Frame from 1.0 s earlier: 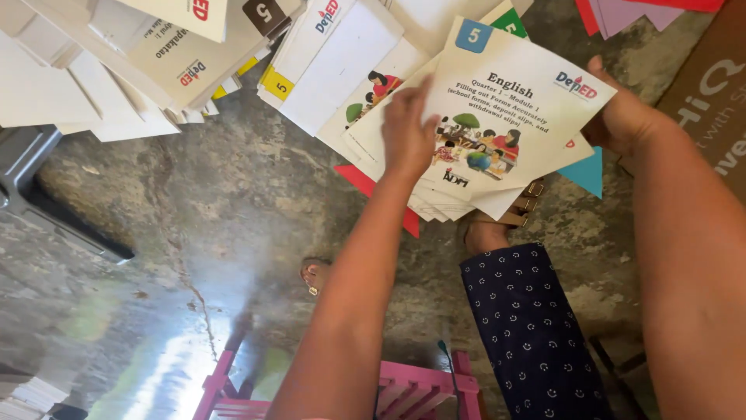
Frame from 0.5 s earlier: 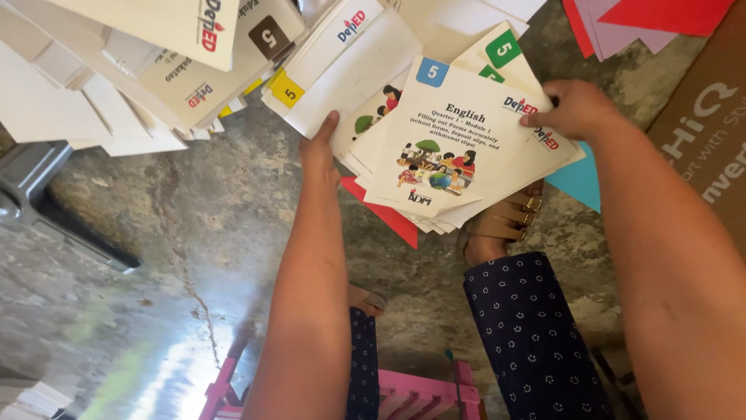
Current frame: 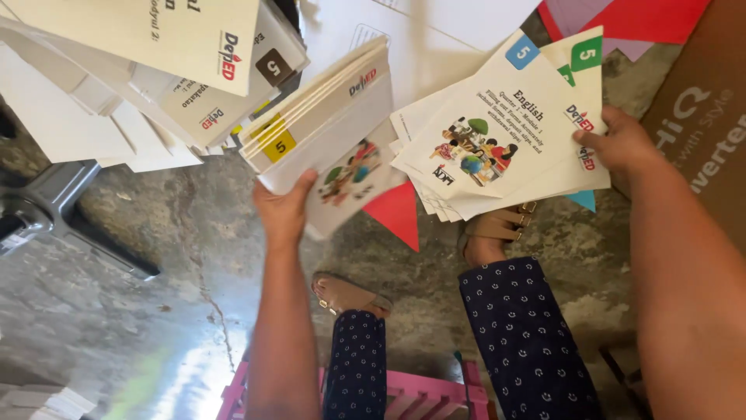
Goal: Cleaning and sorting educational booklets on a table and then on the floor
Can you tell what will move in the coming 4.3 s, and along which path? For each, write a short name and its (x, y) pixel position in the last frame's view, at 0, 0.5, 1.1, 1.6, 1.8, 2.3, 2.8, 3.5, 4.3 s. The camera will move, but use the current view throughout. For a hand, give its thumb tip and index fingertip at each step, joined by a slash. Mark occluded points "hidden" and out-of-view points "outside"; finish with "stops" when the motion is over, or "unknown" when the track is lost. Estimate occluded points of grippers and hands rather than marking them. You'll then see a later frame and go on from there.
booklet stack with English cover: (501, 134) (530, 131) (514, 146) (516, 168) (533, 171) (553, 180) (544, 189) (557, 75) (486, 218)
banded bundle of Health booklets: (326, 138) (469, 131) (462, 119) (473, 137) (491, 143) (516, 156) (512, 146) (396, 115) hidden
booklet stack with Mathematics cover: (420, 41) (420, 41) (420, 41) (420, 41) (466, 8) (405, 14) (514, 2) (515, 150) (487, 132)
left hand: (312, 169)/(290, 156) (476, 124)/(489, 80) (485, 104)/(495, 50) unknown
right hand: (572, 132)/(578, 120) (599, 91)/(566, 112) (523, 129)/(562, 108) (544, 153)/(564, 129) (565, 161)/(585, 136) (585, 181)/(604, 156) (579, 168)/(592, 143) (593, 158)/(587, 147) (571, 143)/(574, 130)

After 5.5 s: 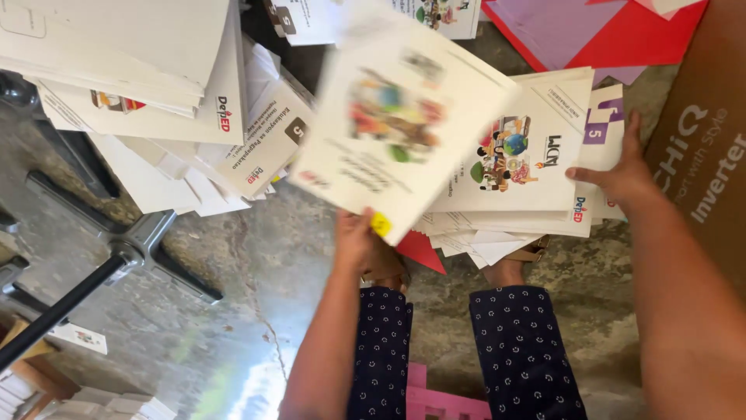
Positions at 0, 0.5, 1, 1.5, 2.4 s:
booklet stack with Mathematics cover: (513, 152) (513, 152) (515, 154) (523, 160) (505, 135)
Physical Education booklet: (396, 119) (483, 160) (479, 159) (503, 152) (445, 134)
stack of white face-down booklets: (117, 41) (117, 41) (95, 26) (361, 179) (501, 192)
left hand: (368, 205)/(358, 191) (288, 112)/(253, 119) (137, 40)/(135, 49) (335, 251)/(324, 214) (439, 185)/(394, 157)
right hand: (570, 172)/(644, 112) (555, 166)/(638, 115) (552, 168)/(629, 120) (555, 167)/(626, 123) (598, 163)/(586, 148)

